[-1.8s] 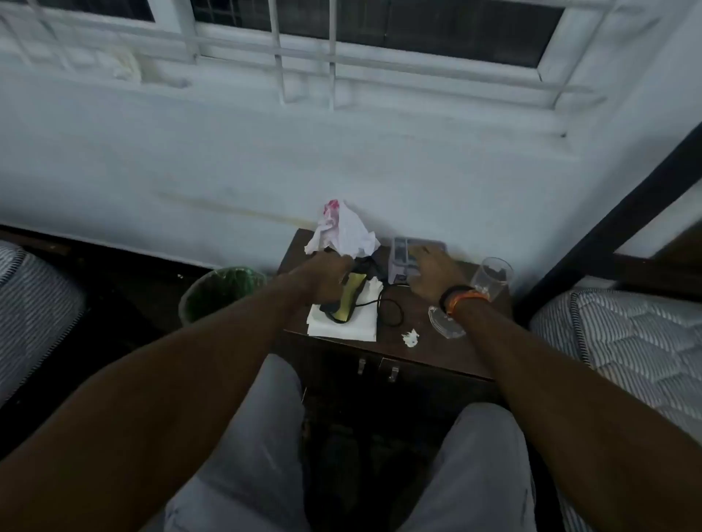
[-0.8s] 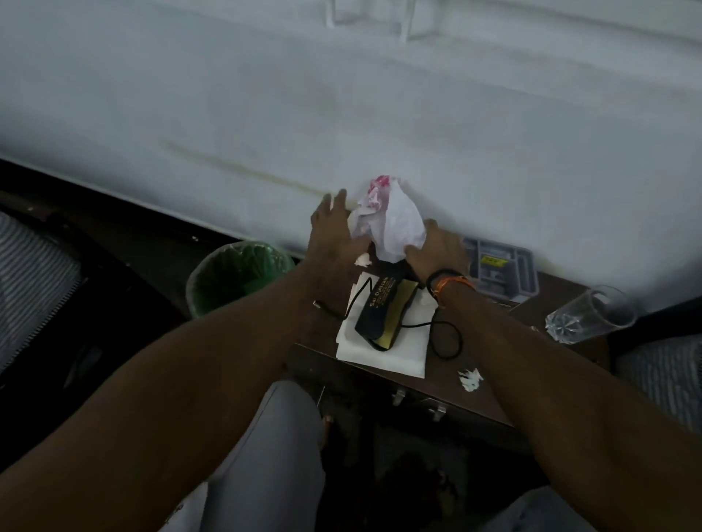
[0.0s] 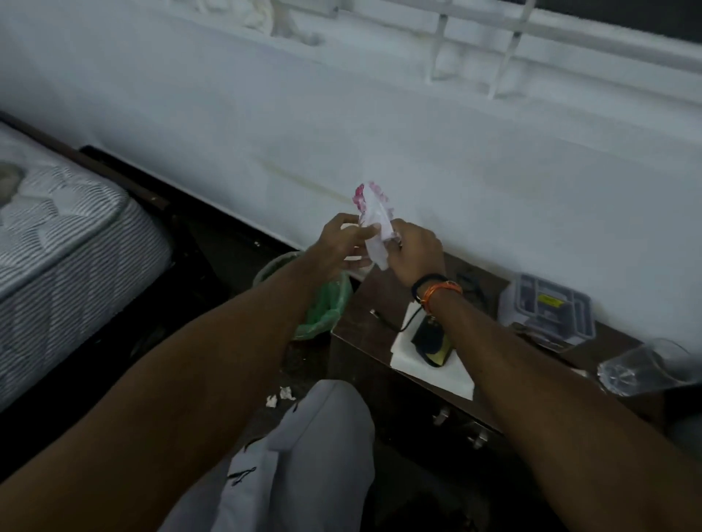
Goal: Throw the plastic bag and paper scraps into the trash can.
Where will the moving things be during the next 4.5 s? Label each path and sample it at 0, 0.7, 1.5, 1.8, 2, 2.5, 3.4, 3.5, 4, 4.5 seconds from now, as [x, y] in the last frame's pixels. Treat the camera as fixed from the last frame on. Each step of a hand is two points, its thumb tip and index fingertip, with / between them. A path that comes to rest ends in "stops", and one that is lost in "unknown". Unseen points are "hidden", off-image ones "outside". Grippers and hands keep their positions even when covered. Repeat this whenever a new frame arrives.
white plastic bag with pink print: [375, 222] [297, 283] [298, 306] stops
white paper scrap: [418, 280] [418, 280] [418, 280] [418, 280] [421, 282] [412, 275] [427, 292] [420, 293] [326, 289] [293, 293]
white paper scrap: [515, 409] [515, 409] [515, 409] [515, 409] [515, 409] [515, 409] [509, 376] [506, 347] [354, 281] [315, 288]
white paper scrap: [479, 324] [479, 324] [479, 324] [479, 324] [480, 324] [512, 331] hidden hidden hidden hidden
left hand: [382, 226]/[369, 226] [297, 273]/[292, 276] [394, 278]/[398, 266] [407, 289]/[423, 272] [411, 293]/[421, 290] [404, 277]/[407, 281] [422, 302]/[430, 304] [421, 297]/[417, 298] [325, 291]/[322, 291] [290, 300]/[290, 281]
right hand: [392, 239]/[389, 234] [309, 281]/[307, 272] [495, 298]/[481, 295] [485, 324]/[482, 312] [477, 326]/[478, 315] [512, 330]/[507, 333] [510, 380]/[507, 386] [509, 351]/[501, 359] [352, 269]/[348, 272] [319, 275]/[314, 280]

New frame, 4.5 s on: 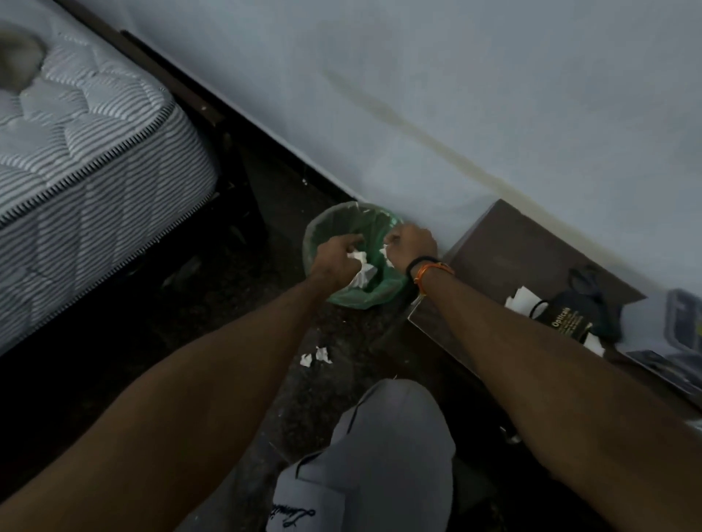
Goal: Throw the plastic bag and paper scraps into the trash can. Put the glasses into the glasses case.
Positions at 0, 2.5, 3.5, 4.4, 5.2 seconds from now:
white paper scrap: [324, 354] [320, 295] hidden hidden hidden
black glasses case with yellow lining: [568, 319] [568, 319] [568, 319] [578, 355] [564, 343]
left hand: [356, 266]/[358, 242] [317, 338]/[312, 334] [384, 257]/[387, 251] [629, 359]/[620, 347] [612, 372]/[591, 312]
right hand: [397, 242]/[389, 247] [322, 304]/[313, 297] [451, 267]/[436, 251] [674, 409]/[669, 395] [606, 330]/[617, 314]

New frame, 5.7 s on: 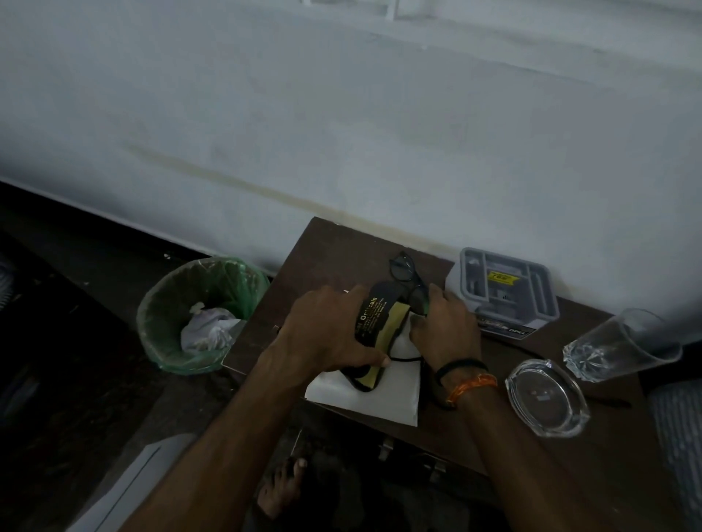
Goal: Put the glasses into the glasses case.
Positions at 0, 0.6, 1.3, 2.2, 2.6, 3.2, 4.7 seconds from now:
black-framed glasses: [409, 279] [408, 278] [430, 253] [393, 339] [385, 338] [386, 333] hidden
black glasses case with yellow lining: [377, 331] [368, 328] [369, 329] [382, 336] [380, 338] [382, 339] [389, 344]
left hand: [394, 355]/[373, 291] [366, 331]/[349, 305] [360, 321]/[356, 296] [372, 323]/[372, 306] [373, 321]/[373, 305] [377, 322]/[374, 305] [372, 356]/[374, 323]
right hand: [414, 318]/[429, 292] [409, 308]/[423, 300] [440, 273]/[448, 269] [441, 337]/[432, 341] [426, 335]/[420, 339] [427, 331]/[434, 327] [405, 355]/[408, 322]

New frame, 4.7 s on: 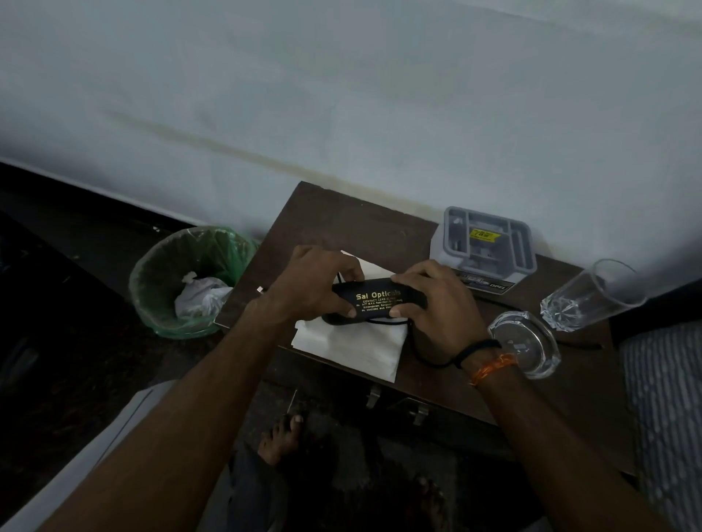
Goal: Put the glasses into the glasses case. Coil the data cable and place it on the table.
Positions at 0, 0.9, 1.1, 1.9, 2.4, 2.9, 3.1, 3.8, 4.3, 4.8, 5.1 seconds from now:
black glasses case with yellow lining: [375, 301] [370, 284] [377, 256] [349, 211] [360, 218] stops
black data cable: [417, 349] [417, 349] [417, 349] [417, 349] [362, 314] [420, 317] [447, 322] [487, 276] [470, 282] [477, 334] [496, 292]
left hand: [358, 309]/[360, 280] [308, 225]/[299, 248] [302, 222]/[292, 248] [329, 231]/[299, 259] [314, 255]/[308, 276] [427, 251]/[413, 290] [459, 255]/[466, 289] [376, 158]/[409, 158] [445, 192]/[483, 190] [519, 272]/[548, 292] [496, 296]/[502, 315]
right hand: [390, 308]/[393, 278] [382, 307]/[377, 267] [378, 282]/[383, 242] [344, 237]/[365, 200] [386, 317]/[396, 299] [414, 277]/[438, 226] [454, 271]/[443, 271] [501, 302]/[486, 309] [499, 318]/[483, 275] [531, 285]/[507, 232] [545, 269]/[525, 235]

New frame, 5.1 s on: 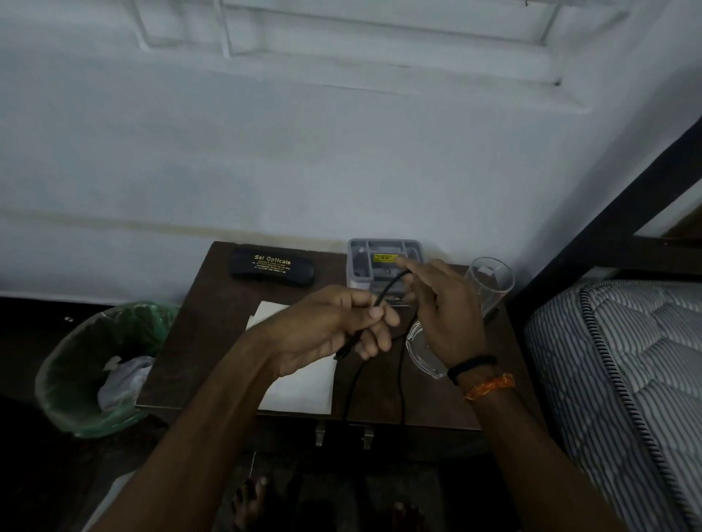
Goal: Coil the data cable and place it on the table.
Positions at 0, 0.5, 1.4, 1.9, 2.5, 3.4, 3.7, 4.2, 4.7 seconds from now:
black data cable: [384, 307] [355, 295] [376, 297] [357, 286] [356, 286] [358, 271] [349, 262] [371, 280] [363, 278]
left hand: [381, 311]/[393, 326] [362, 287]/[380, 265] [370, 308]/[388, 305] [360, 285]/[379, 268] [355, 290]/[373, 285] [341, 260]/[348, 264] [333, 246]/[351, 245] [371, 282]/[374, 280] [349, 300]/[364, 268]
right hand: [422, 279]/[398, 254] [371, 307]/[369, 337] [399, 275]/[393, 286] [370, 310]/[361, 316] [367, 308]/[369, 309] [401, 283]/[402, 283] [358, 298]/[361, 295] [365, 299]/[366, 299] [383, 285]/[374, 279]

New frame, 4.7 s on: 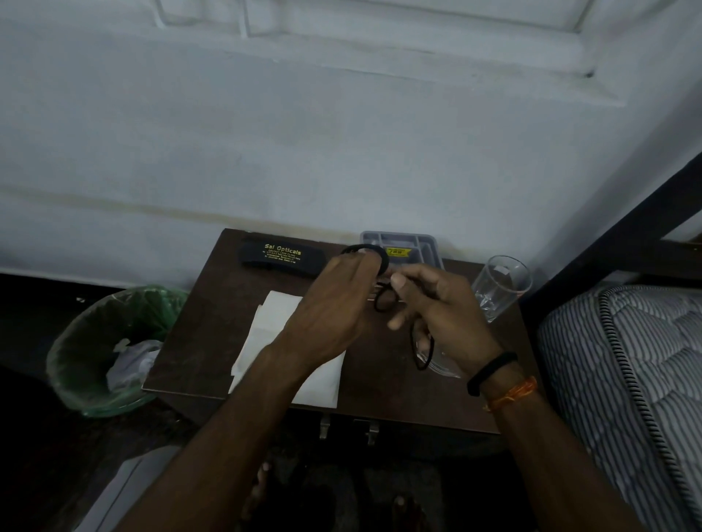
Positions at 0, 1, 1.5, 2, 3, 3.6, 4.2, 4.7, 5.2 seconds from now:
black data cable: [375, 272] [367, 260] [403, 283] [407, 310] [399, 290] [393, 297] [398, 305] [371, 278] [360, 279]
left hand: [361, 294]/[378, 261] [358, 282]/[368, 266] [408, 297]/[404, 299] [410, 331]/[412, 320] [399, 310]/[417, 293] [383, 312]/[398, 298] [380, 321]/[404, 304] [371, 263]/[396, 260] [365, 270]/[375, 276]
right hand: [397, 280]/[387, 273] [407, 261]/[393, 285] [494, 229]/[483, 229] [526, 228]/[511, 267] [424, 269]/[408, 280] [410, 288]/[398, 271] [424, 273]/[407, 277] [396, 311]/[389, 333] [382, 306]/[388, 326]

